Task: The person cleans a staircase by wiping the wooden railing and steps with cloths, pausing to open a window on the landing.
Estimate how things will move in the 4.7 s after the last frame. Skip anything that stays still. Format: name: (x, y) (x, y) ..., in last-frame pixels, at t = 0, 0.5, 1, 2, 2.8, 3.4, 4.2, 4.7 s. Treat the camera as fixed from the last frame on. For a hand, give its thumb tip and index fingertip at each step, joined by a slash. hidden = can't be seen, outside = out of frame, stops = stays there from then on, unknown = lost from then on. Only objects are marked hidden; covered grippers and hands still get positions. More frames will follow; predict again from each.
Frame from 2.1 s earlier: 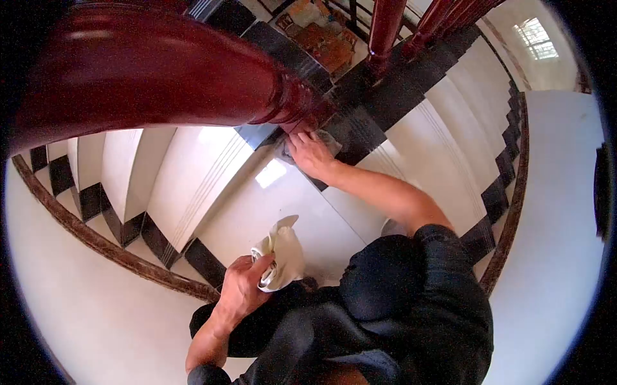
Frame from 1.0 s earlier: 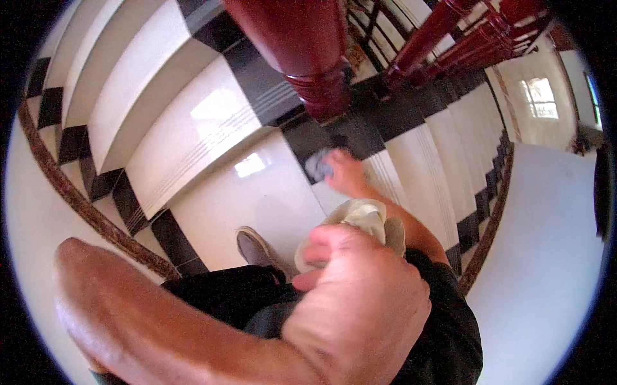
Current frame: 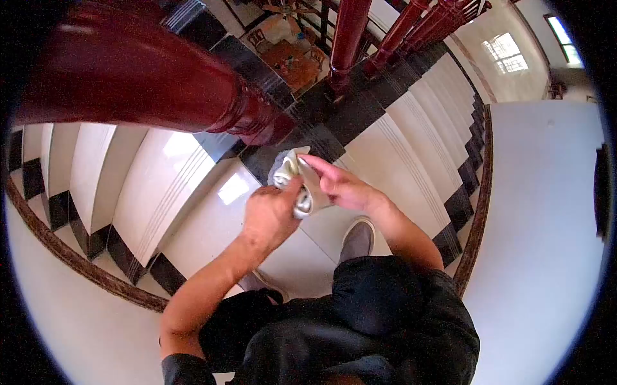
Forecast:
gray cleaning cloth: (277, 167) (277, 167) (277, 167) (315, 173) (298, 193) (301, 169) (302, 165) (304, 163)
cream-white cloth: (302, 183) (339, 117) stops
left hand: (297, 209)/(298, 177) (285, 235)/(288, 203) (249, 261)/(250, 230) (282, 156)/(281, 158) (280, 188)/(282, 187) (313, 194)/(303, 168) (308, 200)/(305, 172) (308, 201)/(305, 172)
right hand: (316, 183)/(297, 159) (339, 124)/(339, 103) (334, 126)/(335, 122) (327, 163)/(324, 155) (317, 172)/(311, 168) (308, 123)/(310, 119) (299, 119)/(304, 115) (299, 117)/(305, 112)

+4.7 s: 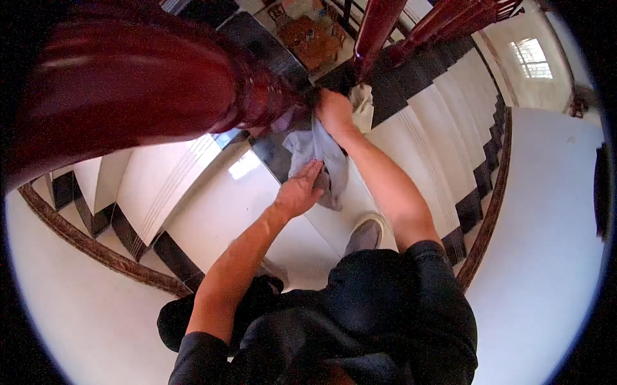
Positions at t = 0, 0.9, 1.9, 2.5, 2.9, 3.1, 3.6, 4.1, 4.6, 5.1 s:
gray cleaning cloth: (318, 155) (319, 155) (320, 150) (322, 166) (336, 194) (343, 119) (384, 200) (334, 125) (449, 250) (308, 241)
left hand: (319, 193)/(318, 162) (317, 192)/(318, 161) (309, 176)/(309, 155) (314, 196)/(319, 185) (327, 190)/(327, 170) (278, 202)/(280, 184) (229, 288)/(236, 266) (226, 269)/(228, 248) (203, 293)/(210, 271) (201, 349)/(195, 326)
right hand: (317, 103)/(323, 98) (319, 105)/(322, 100) (319, 88)/(327, 86) (325, 130)/(329, 121) (336, 196)/(338, 166) (340, 106)/(358, 89) (383, 189)/(385, 179) (342, 142)/(341, 125) (466, 230)/(463, 225) (330, 264)/(337, 265)

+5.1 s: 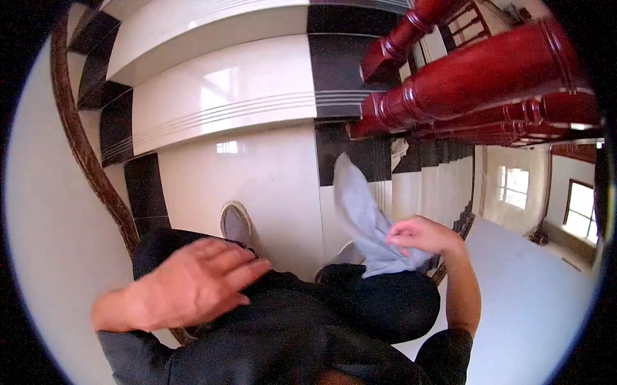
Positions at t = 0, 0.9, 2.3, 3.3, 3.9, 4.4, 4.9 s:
gray cleaning cloth: (369, 221) (277, 153) hidden hidden hidden hidden hidden
left hand: (238, 298)/(259, 261) (271, 259)/(272, 250) unknown
right hand: (389, 242)/(387, 247) (299, 181)/(287, 157) unknown

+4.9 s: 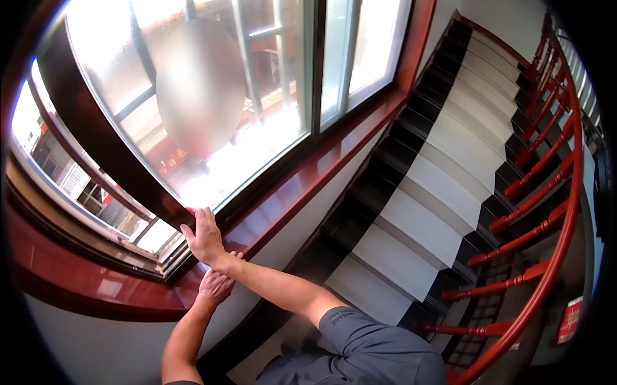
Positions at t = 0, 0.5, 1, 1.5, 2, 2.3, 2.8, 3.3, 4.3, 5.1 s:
gray cleaning cloth: hidden hidden hidden hidden hidden hidden (322, 377) (322, 377) (327, 374) (313, 310)
dark-framed sliding window pane: (198, 101) (187, 143) (185, 151) (179, 163) (179, 163) (179, 163) (179, 163) hidden hidden hidden
left hand: (232, 278)/(242, 261) (234, 271)/(241, 257) (237, 277)/(242, 258) (236, 276)/(242, 258) (232, 277)/(245, 261) (229, 274)/(243, 260) (232, 272)/(239, 259) (236, 273)/(242, 266) (288, 321)/(288, 313) (287, 315)/(287, 307)
right hand: (184, 224)/(189, 208) (166, 258)/(161, 243) (157, 267)/(148, 255) (175, 279)/(167, 268) (305, 327)/(306, 323) (336, 350)/(339, 346) outside outside (327, 379)/(333, 379) (305, 310)/(309, 304)

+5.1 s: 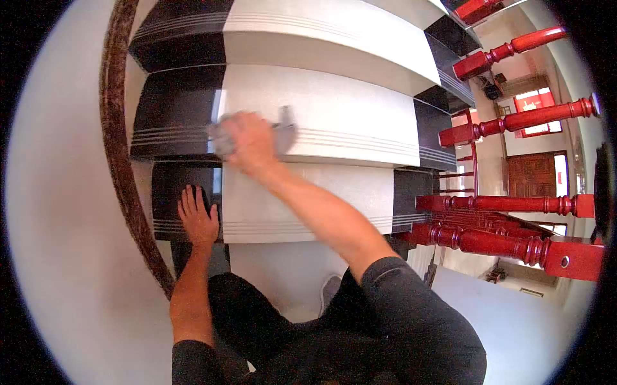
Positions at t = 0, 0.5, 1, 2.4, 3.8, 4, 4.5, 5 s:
gray cleaning cloth: (249, 137) (304, 120) (288, 121) (411, 188) (344, 214) (376, 188) (323, 207) (297, 199)
left hand: (212, 205)/(196, 187) (212, 208)/(194, 190) (209, 208)/(194, 192) (201, 200)/(192, 186) (203, 199)/(193, 183) (201, 199)/(191, 185) (198, 201)/(190, 186) (194, 252)/(193, 244)
right hand: (228, 147)/(226, 122) (304, 126)/(310, 100) (274, 126)/(287, 103) (415, 183)/(425, 180) (353, 219)/(359, 201) (383, 189)/(392, 178) (327, 211)/(328, 194) (302, 206)/(301, 191)

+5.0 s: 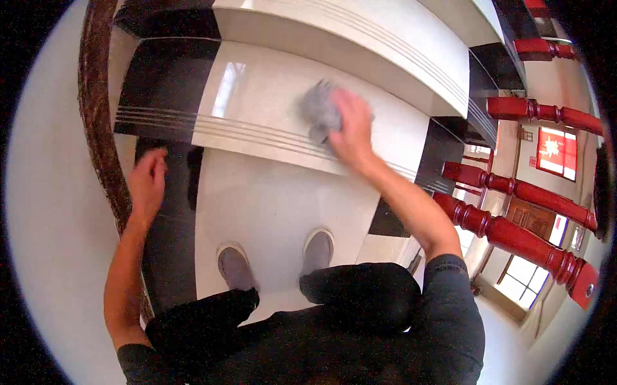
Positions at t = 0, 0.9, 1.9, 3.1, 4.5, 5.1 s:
gray cleaning cloth: (321, 110) (130, 77) (154, 49) (150, 56) (133, 114) (138, 118)
left hand: (158, 157)/(160, 146) (130, 92)/(116, 66) (144, 59)/(140, 47) (137, 59)/(140, 43) (130, 130)/(126, 102) (130, 118)/(127, 98)
right hand: (326, 121)/(330, 98) (346, 122)/(348, 106) (357, 124)/(352, 120) (359, 130)/(355, 124) (356, 124)/(352, 119) (354, 127)/(350, 119)

